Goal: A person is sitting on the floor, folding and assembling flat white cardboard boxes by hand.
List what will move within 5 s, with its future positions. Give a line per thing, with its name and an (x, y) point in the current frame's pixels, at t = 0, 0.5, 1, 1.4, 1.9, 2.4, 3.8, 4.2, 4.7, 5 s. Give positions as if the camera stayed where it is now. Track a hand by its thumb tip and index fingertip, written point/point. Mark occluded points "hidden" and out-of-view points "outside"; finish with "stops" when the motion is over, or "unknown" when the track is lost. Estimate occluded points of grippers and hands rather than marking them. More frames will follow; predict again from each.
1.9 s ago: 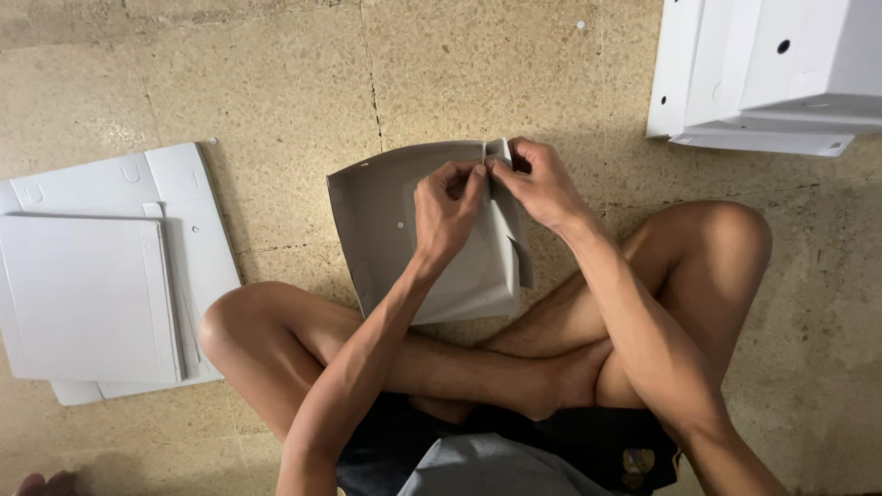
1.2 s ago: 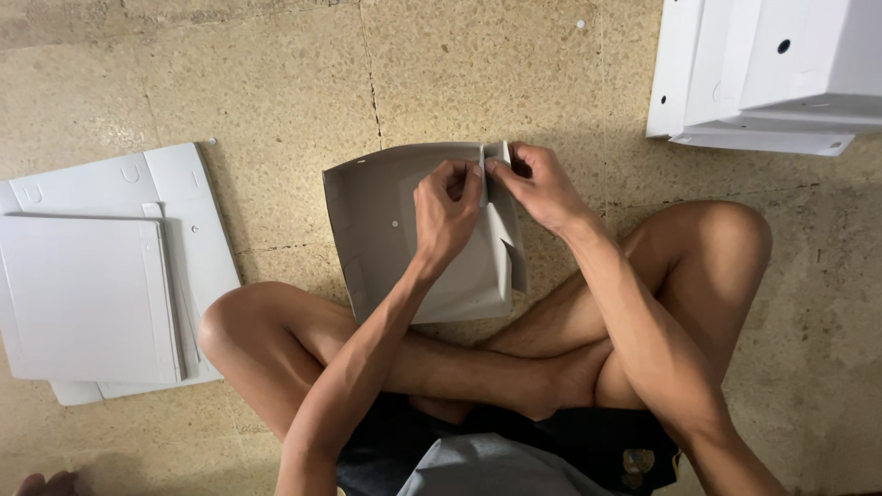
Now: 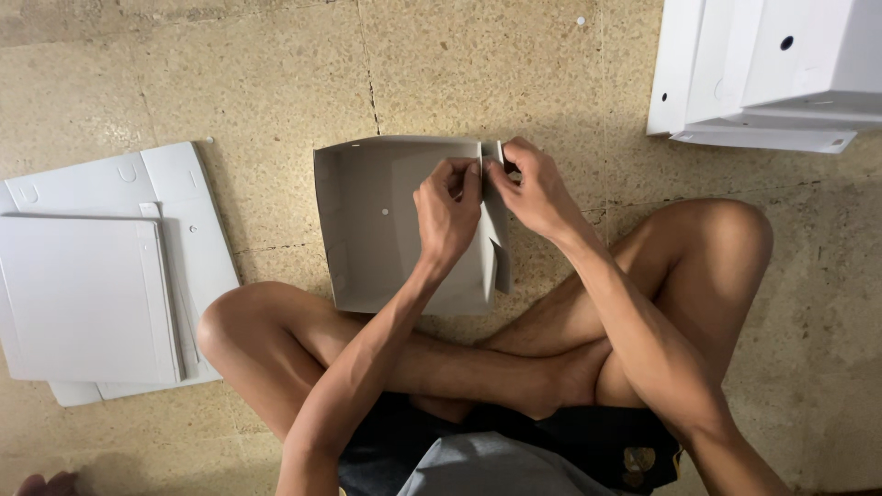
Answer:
open white cardboard box with grey interior: (408, 225) (414, 218) (411, 220) (413, 217) (418, 222) (425, 223) (435, 219) stops
left hand: (474, 165)/(480, 168) (473, 161)/(481, 168) (475, 158)/(479, 164) (479, 153)/(488, 168) (485, 158)/(501, 167) (490, 155)/(489, 146) (392, 127)/(373, 94) (336, 155)/(361, 139) (339, 165)/(357, 145) (347, 179)/(359, 160)
right hand: (491, 166)/(504, 178) (503, 152)/(507, 170) (499, 160)/(498, 170) (490, 174)/(490, 170) (479, 159)/(485, 174) (510, 158)/(509, 162) (493, 136)/(489, 169) (491, 137)/(489, 151) (473, 138)/(458, 116) (475, 134)/(471, 118)

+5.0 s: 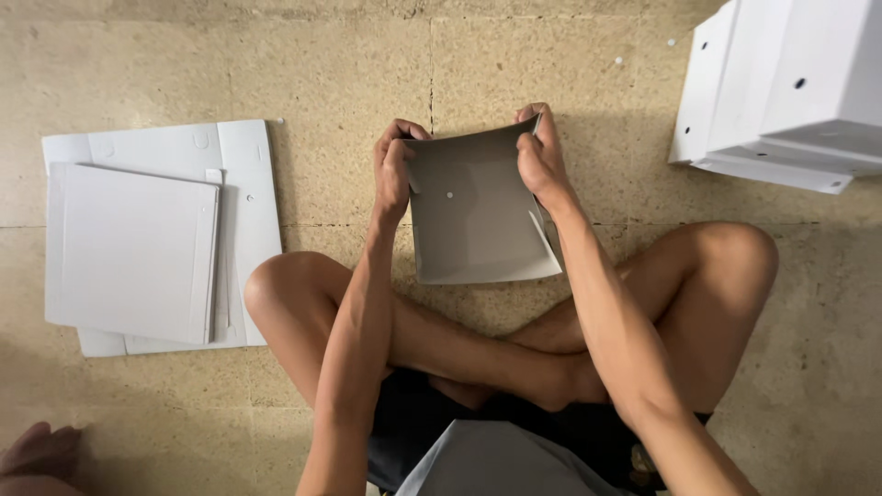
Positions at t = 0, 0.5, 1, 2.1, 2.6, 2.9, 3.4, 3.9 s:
open white cardboard box with grey interior: (481, 204) (478, 201) (492, 139) (500, 154) (497, 149) (492, 148) (505, 182) (483, 184)
left hand: (414, 155)/(427, 140) (414, 170)/(387, 128) (413, 102)/(416, 59) (433, 153)/(419, 110) (425, 137)/(419, 116) (415, 138)/(415, 118) (449, 216)/(405, 199) (576, 158)/(531, 142)
right hand: (524, 136)/(522, 122) (536, 137)/(526, 101) (557, 76)/(548, 60) (564, 144)/(574, 124) (559, 132)/(568, 152) (560, 132)/(568, 154) (589, 178)/(612, 133) (588, 168)/(589, 141)

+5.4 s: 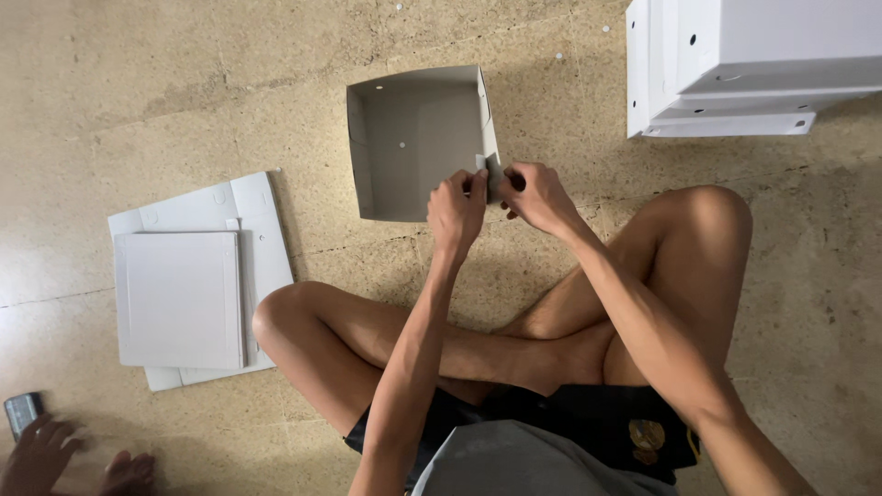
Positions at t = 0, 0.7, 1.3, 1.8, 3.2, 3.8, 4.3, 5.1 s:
open white cardboard box with grey interior: (422, 145) (422, 145) (422, 144) (418, 148) (416, 157) (414, 155) (412, 156) (407, 162)
left hand: (485, 171)/(481, 188) (480, 177)/(480, 191) (482, 176)/(484, 182) (478, 177)/(478, 181) (474, 184)/(473, 186) (470, 184)/(472, 183) (470, 186)/(470, 186) (465, 196)/(475, 199)
right hand: (496, 183)/(500, 197) (479, 179)/(489, 199) (484, 183)/(482, 192) (477, 186)/(481, 194) (476, 188)/(483, 194) (473, 191)/(485, 200) stops

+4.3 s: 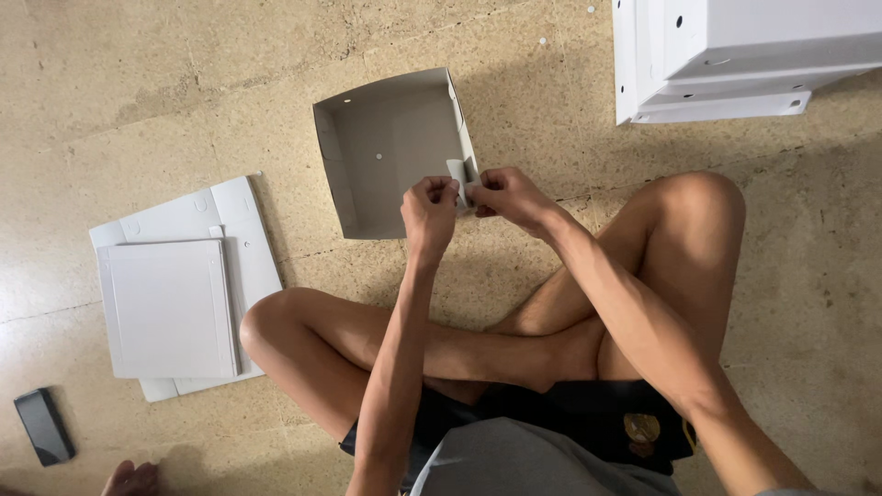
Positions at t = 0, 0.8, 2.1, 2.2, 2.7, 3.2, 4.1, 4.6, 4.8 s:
open white cardboard box with grey interior: (394, 156) (389, 161) (401, 158) (401, 159) (402, 157) (404, 173) (416, 162) (412, 179) (407, 182)
left hand: (455, 184)/(456, 184) (452, 194)/(463, 196) (470, 195)/(479, 181) (473, 197)/(483, 185) (479, 195)/(474, 191) (486, 194)/(483, 189) (474, 174)/(487, 176) (340, 201)/(302, 187) (380, 222)/(338, 197)
right hand: (460, 192)/(472, 198) (458, 190)/(469, 200) (470, 198)/(481, 215) (469, 197)/(478, 214) (472, 206)/(483, 205) (496, 182)/(495, 192) (494, 202)/(502, 209) (494, 198)/(497, 210) (493, 194)/(498, 202)

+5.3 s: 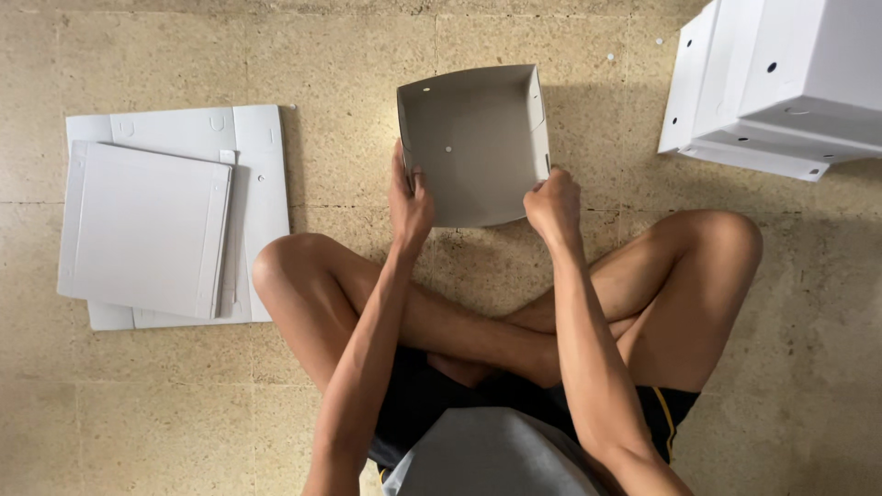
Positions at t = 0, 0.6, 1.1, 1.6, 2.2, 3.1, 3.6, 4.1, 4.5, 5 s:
open white cardboard box with grey interior: (473, 146) (480, 140) (473, 155) (475, 155) (477, 139) (481, 140) (481, 131) (469, 107) (477, 118) (477, 118)
left hand: (417, 164)/(397, 130) (415, 120)/(401, 67) (459, 240)/(454, 199) (447, 225)/(451, 193) (408, 160)/(398, 126) (413, 144)/(392, 123) (423, 140)/(397, 83) (219, 184)/(197, 163) (139, 307)/(113, 341) (153, 288)/(126, 319)
right hand: (538, 188)/(543, 189) (534, 119)/(541, 50) (515, 232)/(516, 179) (527, 212)/(531, 167) (554, 174)/(559, 201) (546, 179)/(553, 178) (553, 120)/(544, 109) (507, 75)/(542, 43) (163, 183)/(151, 150) (182, 214)/(187, 175)

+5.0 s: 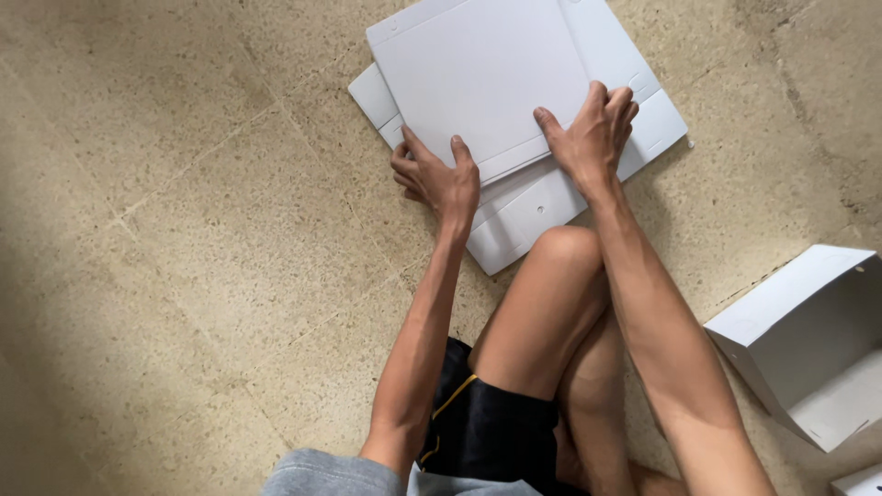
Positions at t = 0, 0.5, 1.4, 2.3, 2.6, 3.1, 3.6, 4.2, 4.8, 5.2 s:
open white cardboard box with grey interior: (810, 344) (810, 344) (810, 344) (810, 344) (810, 344) (810, 344) (810, 344) outside outside outside
square white-and-grey cardboard lid sheet: (480, 74) (480, 74) (496, 84) (496, 87) (493, 85) (420, 29) (677, 88) (782, 388) (740, 407) (752, 378)
left hand: (459, 141)/(402, 130) (469, 153)/(420, 140) (583, 154)/(602, 84) (592, 138)/(619, 86) (606, 143)/(614, 108) (434, 96)/(441, 10) (575, 234)/(537, 171) (721, 378)/(723, 351) (737, 382)/(721, 354) (749, 338)/(759, 316)
right hand: (539, 113)/(587, 97) (548, 119)/(597, 107) (636, 113)/(616, 102) (609, 121)/(608, 114) (609, 112)/(606, 119) (610, 123)/(614, 125) (778, 402)/(774, 386) outside (831, 451)/(817, 443) (846, 433)/(865, 427)

